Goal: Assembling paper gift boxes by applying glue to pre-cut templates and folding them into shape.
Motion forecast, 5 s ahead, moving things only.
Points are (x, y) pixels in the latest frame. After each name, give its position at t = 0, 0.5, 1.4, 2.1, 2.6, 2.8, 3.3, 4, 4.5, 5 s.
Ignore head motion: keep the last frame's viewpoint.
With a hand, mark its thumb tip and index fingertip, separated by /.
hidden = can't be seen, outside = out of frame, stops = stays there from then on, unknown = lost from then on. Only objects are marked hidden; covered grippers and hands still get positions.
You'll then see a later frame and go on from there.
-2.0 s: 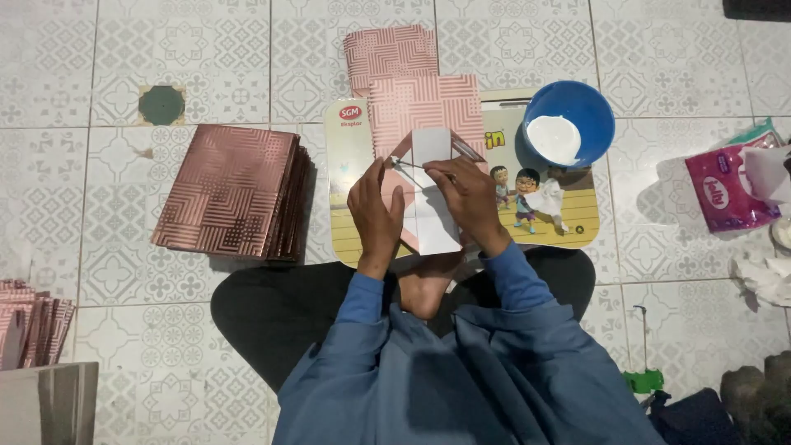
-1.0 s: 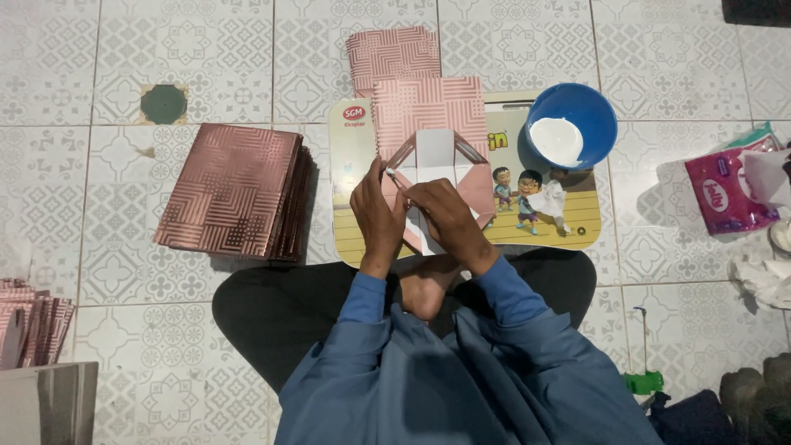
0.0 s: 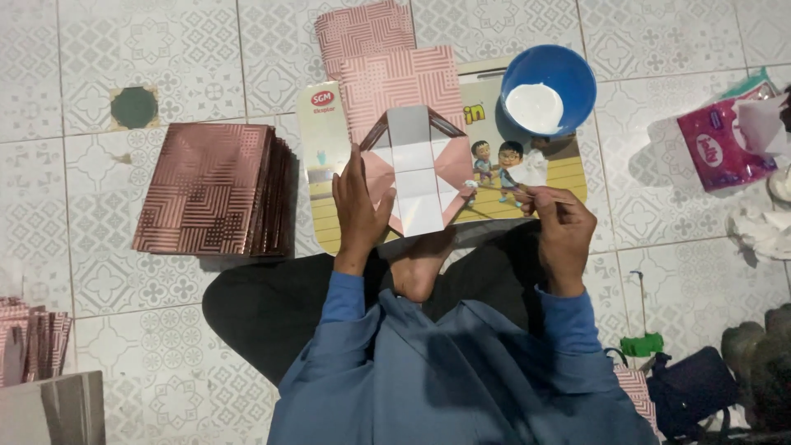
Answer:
thin glue brush: (502, 189) (482, 216) (473, 237) (492, 220) (482, 235) (486, 223) (443, 239) (440, 237) (463, 235) (462, 238)
left hand: (393, 190)/(356, 149) (417, 210)/(357, 152) (416, 214)/(358, 155) (417, 216)/(360, 156) (418, 214)/(361, 155) (397, 208)/(362, 153) stops
right hand: (539, 192)/(531, 188) (508, 207)/(501, 210) (494, 251)/(489, 247) (507, 233)/(502, 227) (506, 241)/(499, 238) (518, 231)/(506, 227) (471, 244)/(463, 239) (468, 246)/(455, 240) (495, 250)/(480, 243) (496, 254)/(474, 248)

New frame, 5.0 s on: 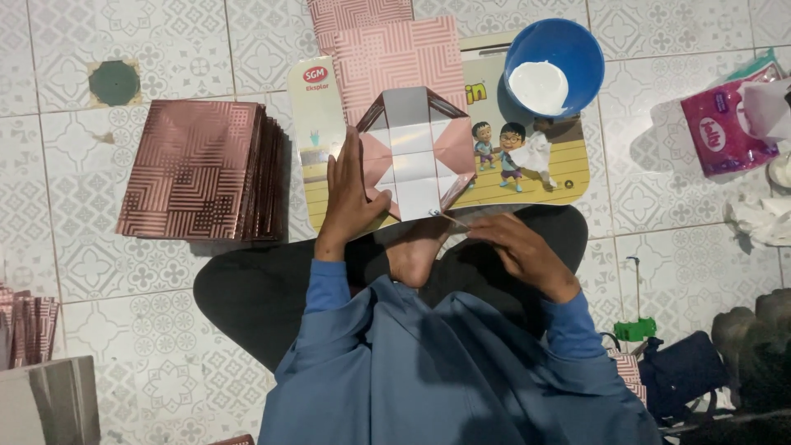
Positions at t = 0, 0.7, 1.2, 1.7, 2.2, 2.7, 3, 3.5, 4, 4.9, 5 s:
thin glue brush: (457, 221) (467, 213) (467, 214) (401, 207) (420, 207) (411, 208) (416, 208) (424, 218) (428, 222) (564, 108) (564, 108)
left hand: (388, 194)/(353, 131) (388, 192)/(355, 132) (395, 203)/(361, 131) (397, 218)/(383, 151) (397, 217)/(389, 158) (395, 216)/(387, 157) (397, 214)/(388, 157) (399, 215)/(389, 158) (398, 212)/(387, 156) (389, 217)/(363, 127) (390, 214)/(363, 126)
right hand: (491, 238)/(469, 231) (489, 216)/(486, 212) (494, 217)/(488, 212) (421, 220)/(413, 214) (446, 216)/(442, 209) (431, 218)/(426, 214) (436, 218)/(430, 212) (450, 230)/(443, 223) (453, 231)/(446, 226) (575, 93)/(597, 65) (555, 96)/(576, 67)

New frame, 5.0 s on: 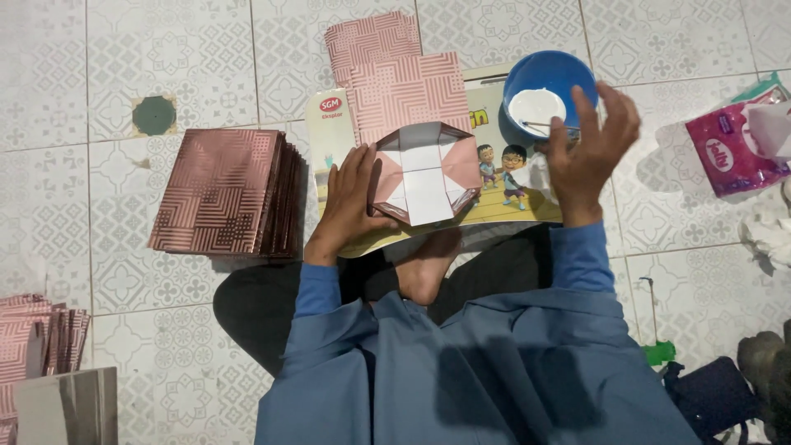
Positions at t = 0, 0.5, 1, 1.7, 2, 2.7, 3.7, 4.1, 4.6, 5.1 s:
left hand: (399, 228)/(374, 146) (396, 219)/(380, 158) (405, 205)/(382, 168) (434, 189)/(423, 157) (433, 190)/(421, 157) (423, 193)/(405, 164) (414, 188)/(401, 160) (407, 181)/(391, 156) (404, 194)/(367, 157) (411, 180)/(369, 146)
right hand: (552, 113)/(570, 87) (481, 136)/(461, 96) (455, 207)/(461, 112) (439, 177)/(436, 152) (429, 190)/(436, 159) (436, 192)/(439, 162) (403, 162)/(402, 126) (408, 170)/(405, 137) (465, 157)/(476, 116) (454, 171)/(486, 121)

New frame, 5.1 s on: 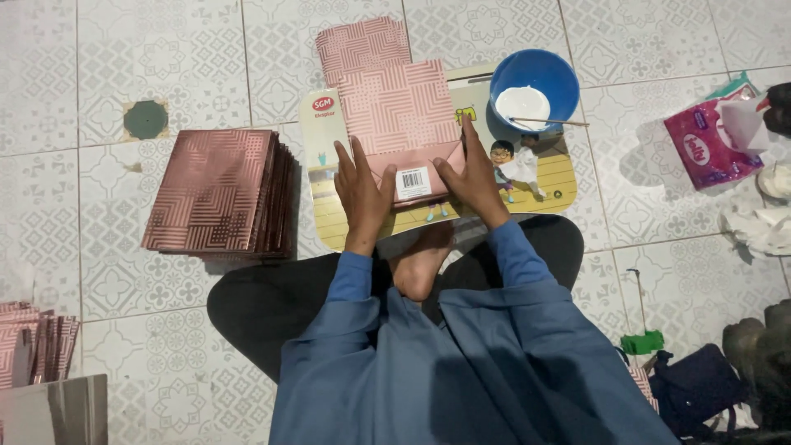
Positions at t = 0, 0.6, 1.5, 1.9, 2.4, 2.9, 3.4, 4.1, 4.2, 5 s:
bunch of pink patterned paper bags: (402, 133) (400, 135) (400, 117) (410, 143) (410, 132) (399, 49) (371, 1) (370, 33) (372, 46) (365, 43)
left hand: (394, 170)/(353, 138) (391, 166)/(348, 131) (388, 173)/(332, 128) (385, 206)/(331, 173) (388, 183)/(349, 159) (382, 117)/(324, 74) (342, 47)/(304, 12) (351, 49)/(304, 13) (352, 45)/(307, 9) (333, 212)/(333, 200)
right hand: (435, 160)/(463, 111) (430, 157)/(457, 111) (441, 151)/(478, 102) (443, 182)/(441, 161) (431, 175)/(448, 158) (434, 98)/(446, 67) (415, 20)/outside (401, 33)/outside (405, 33)/outside (357, 216)/(358, 210)

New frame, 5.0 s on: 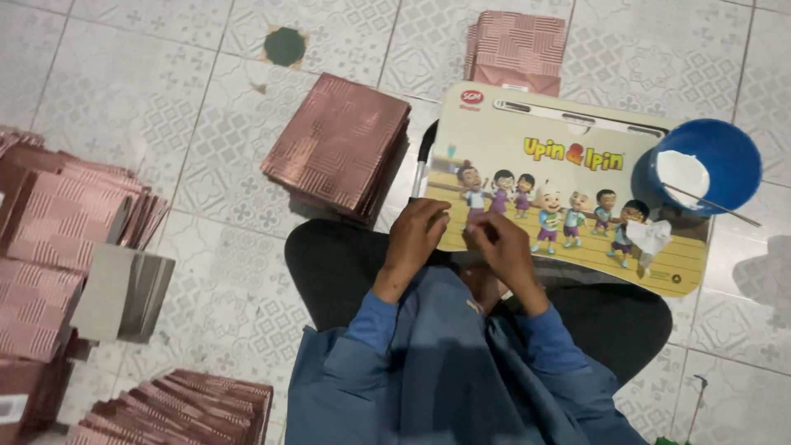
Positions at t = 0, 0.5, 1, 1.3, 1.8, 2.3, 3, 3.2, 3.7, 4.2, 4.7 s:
thin glue brush: (709, 204) (709, 204) (709, 204) (709, 204) (709, 204) (709, 204) (709, 204) (709, 204) (710, 185) (712, 197) (588, 185)
pink patterned paper bag: (336, 140) (321, 143) (329, 173) (485, 188) (541, 172) (543, 159) (548, 164) (532, 161) stops
left hand: (448, 219)/(451, 207) (305, 205)/(295, 187) (295, 207)/(231, 178) (419, 203)/(400, 165) (493, 206)/(500, 200) (501, 193)/(510, 181) (551, 212)/(550, 178) (541, 211)/(550, 180) (551, 222)/(556, 186) (555, 220)/(560, 182) (558, 220)/(561, 183)
right hand: (466, 230)/(469, 224) (354, 201)/(337, 180) (364, 185)/(352, 178) (591, 150)/(596, 124) (563, 240)/(573, 216) (569, 239)/(568, 234) (576, 256)/(581, 242) (713, 233)/(782, 238) (726, 192)/(729, 183) (724, 204)/(731, 200) (611, 197)/(614, 194)

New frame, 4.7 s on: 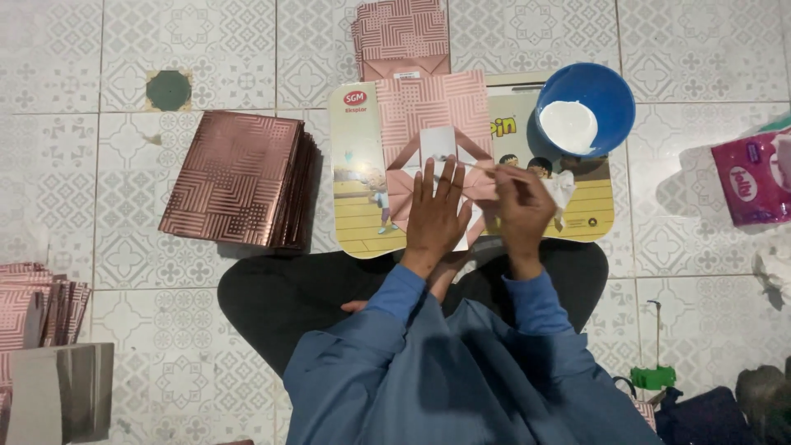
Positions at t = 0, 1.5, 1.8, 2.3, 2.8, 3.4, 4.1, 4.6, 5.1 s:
thin glue brush: (473, 166) (447, 149) (419, 179) (478, 141) (500, 157) (485, 138) (497, 149) (528, 171) (529, 235)
left hand: (469, 202)/(462, 166) (464, 207)/(458, 170) (468, 211)/(463, 166) (470, 204)/(460, 168) (469, 205)/(461, 167) (470, 204)/(461, 167) (471, 204)/(460, 171) (469, 211)/(459, 172) (467, 221)/(464, 176)
right hand: (498, 173)/(499, 169) (458, 156)/(458, 149) (430, 183)/(430, 179) (494, 149)/(493, 144) (513, 161)/(513, 156) (493, 139)/(492, 134) (506, 151)/(506, 147) (541, 173)/(541, 170) (554, 240)/(553, 236)

